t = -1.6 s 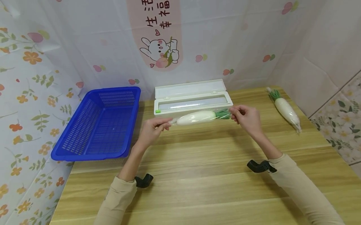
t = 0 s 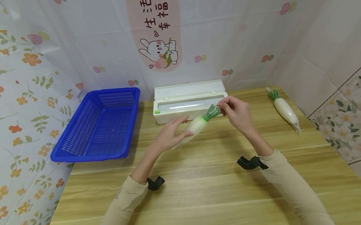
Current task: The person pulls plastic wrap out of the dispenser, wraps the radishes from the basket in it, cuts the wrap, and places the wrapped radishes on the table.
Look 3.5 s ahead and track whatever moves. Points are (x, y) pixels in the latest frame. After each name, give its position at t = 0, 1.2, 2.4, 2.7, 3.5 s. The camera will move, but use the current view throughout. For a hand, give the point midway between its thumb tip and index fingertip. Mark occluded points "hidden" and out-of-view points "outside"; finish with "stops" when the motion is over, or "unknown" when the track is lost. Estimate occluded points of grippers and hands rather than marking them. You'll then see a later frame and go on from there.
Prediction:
plastic-wrapped white radish: (196, 126) (198, 118) (202, 120) (208, 120) (237, 116)
left hand: (192, 125) (202, 123) (204, 123) (197, 124) (178, 124)
right hand: (221, 105) (208, 113) (205, 117) (211, 114) (238, 110)

